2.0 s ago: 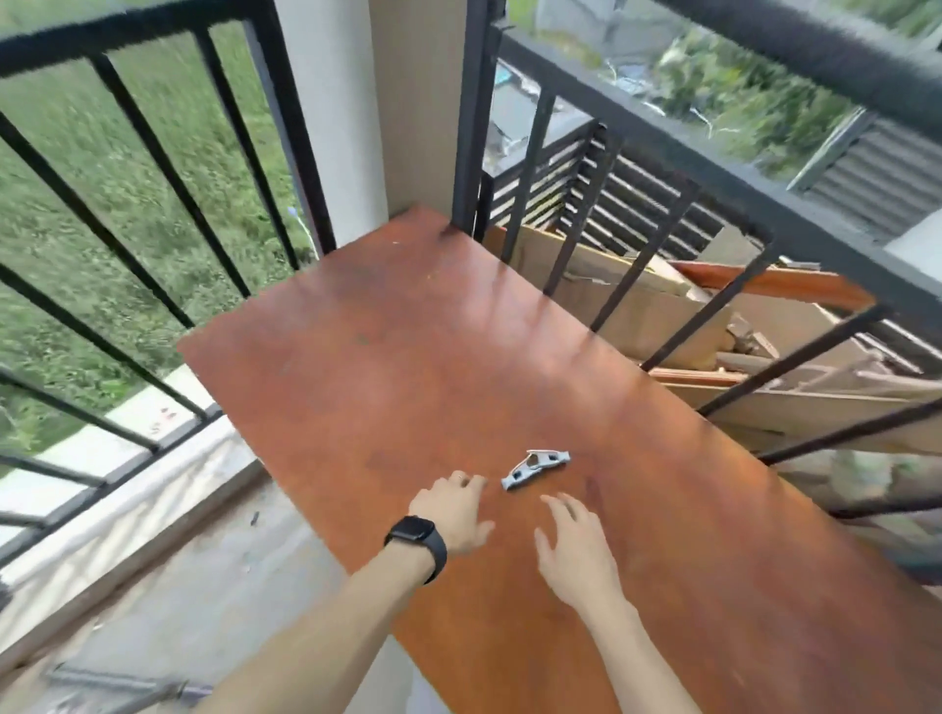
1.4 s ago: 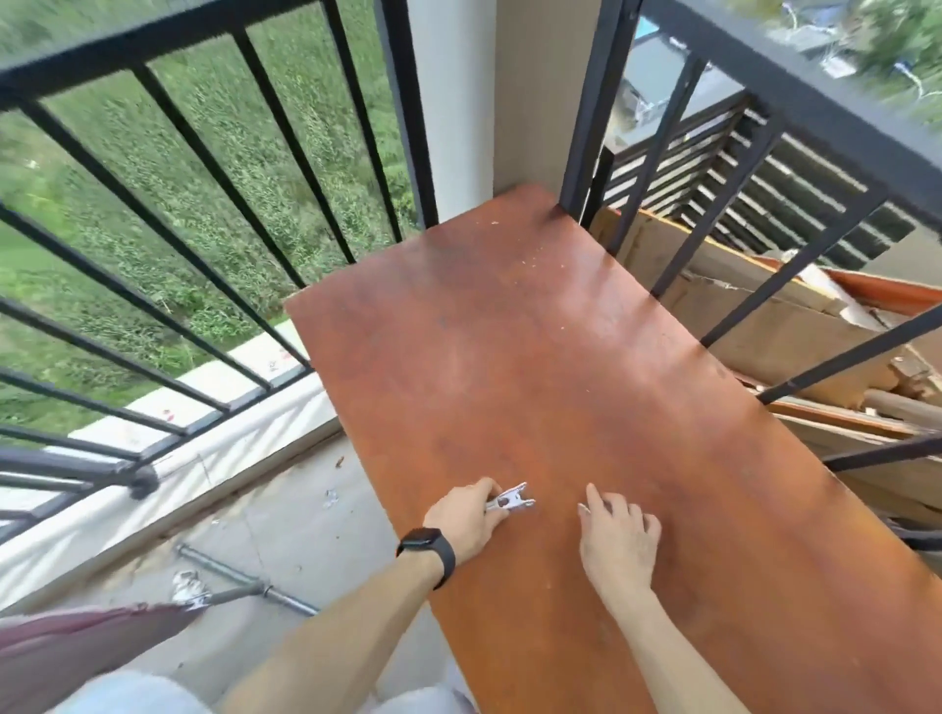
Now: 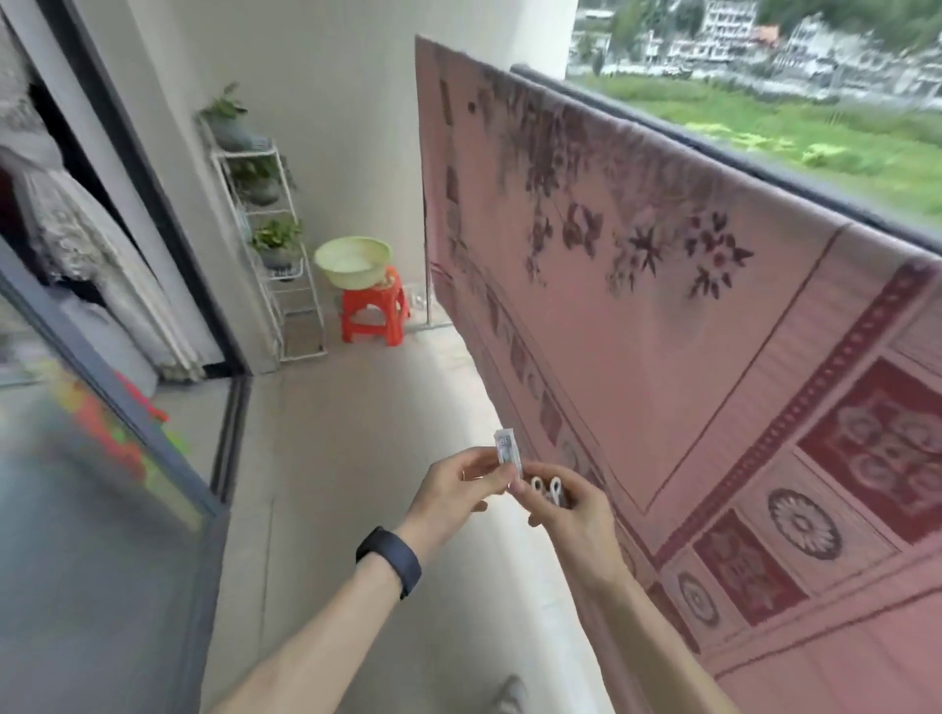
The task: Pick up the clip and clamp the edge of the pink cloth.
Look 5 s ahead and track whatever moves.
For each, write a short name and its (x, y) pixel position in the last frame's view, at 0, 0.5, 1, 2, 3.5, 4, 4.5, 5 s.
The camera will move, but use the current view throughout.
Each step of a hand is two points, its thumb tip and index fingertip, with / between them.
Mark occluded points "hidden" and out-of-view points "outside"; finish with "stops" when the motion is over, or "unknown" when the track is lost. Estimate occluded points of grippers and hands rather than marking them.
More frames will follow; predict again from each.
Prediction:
grey-white clothes clip: (508, 449) (401, 259) (331, 160) (375, 61) (414, 47) (412, 47) (412, 47) (396, 88)
grey-white clothes clip: (549, 492) (477, 278) (389, 161) hidden hidden (426, 29) (430, 46) (432, 47)
pink patterned cloth: (692, 368) (692, 368) (692, 368) (692, 368) (393, 62) (395, 61) (397, 59) (396, 53)
left hand: (513, 464)/(514, 460) (399, 261)/(402, 260) (332, 160)/(335, 160) (370, 50)/(377, 67) (419, 46)/(414, 51) (418, 46)/(411, 51) (418, 48)/(414, 44) (394, 78)/(398, 93)
right hand: (511, 484)/(517, 476) (458, 268)/(453, 267) (375, 162)/(377, 156) (391, 34)/(395, 35) (414, 36)/(417, 37) (405, 13)/(414, 13) (411, 34)/(412, 34) (391, 63)/(392, 59)

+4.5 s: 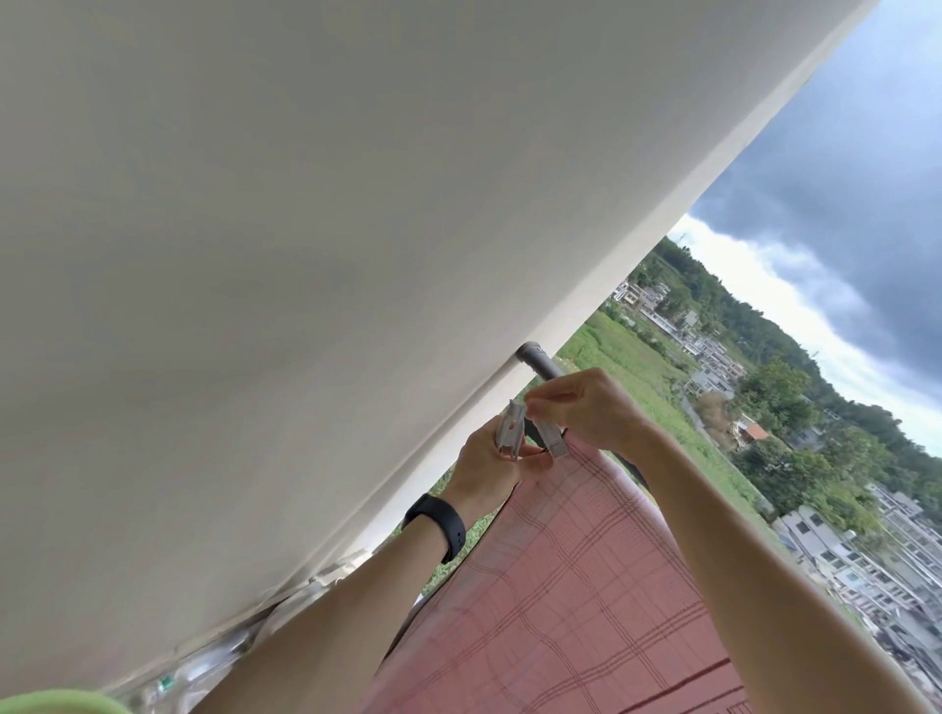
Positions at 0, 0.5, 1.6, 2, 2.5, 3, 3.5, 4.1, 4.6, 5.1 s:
grey-white clothes clip: (511, 430) (405, 509) (417, 679) (403, 658) (405, 698) (423, 663) (414, 687) (366, 675) (361, 664) (376, 681)
pink patterned cloth: (567, 604) (614, 639) (614, 639) (497, 583) (499, 612) (497, 607) (493, 623) (458, 586) (441, 582) (428, 621)
left hand: (552, 467)/(534, 442) (419, 498)/(411, 533) (380, 609)/(405, 600) (393, 628)/(404, 633) (393, 623)/(407, 646) (403, 635)/(407, 643) (387, 637)/(384, 635) (388, 583)/(384, 588) (332, 628)/(330, 637) (337, 655)/(338, 660)
right hand: (527, 405)/(522, 398) (486, 541)/(488, 517) (390, 664)/(407, 653) (391, 636)/(387, 657) (392, 678)/(388, 699) (407, 636)/(404, 638) (409, 662)/(409, 681) (355, 648)/(354, 680) (341, 636)/(341, 642) (344, 671)/(356, 665)

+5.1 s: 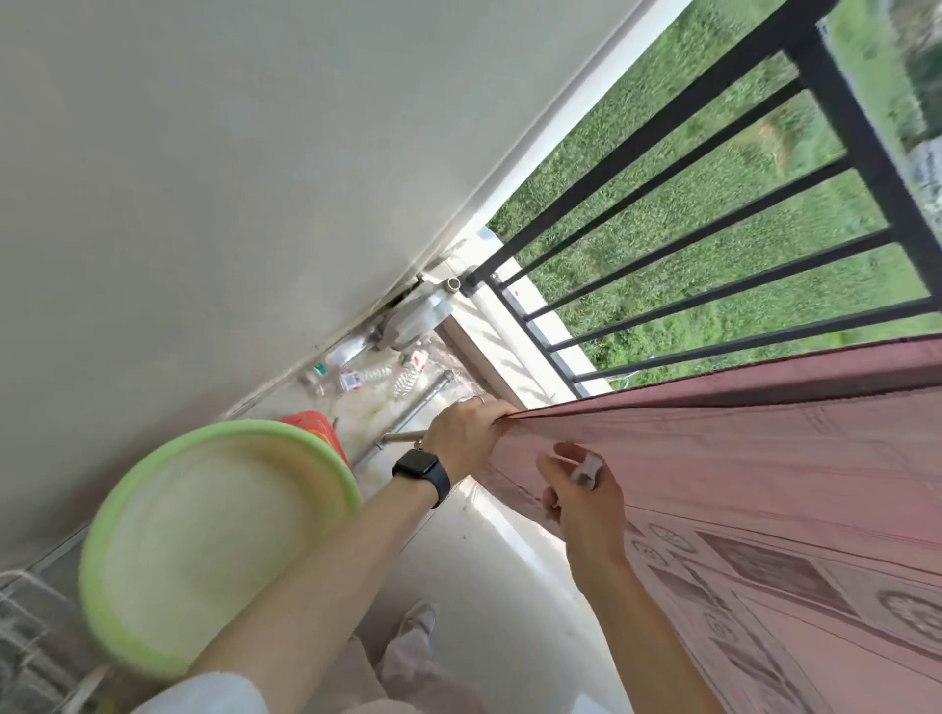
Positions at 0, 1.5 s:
grey-white clothes clip: (586, 471) (492, 402)
pink patterned cloth: (765, 515) (725, 519)
right hand: (540, 458)/(552, 448) (492, 402)/(495, 386)

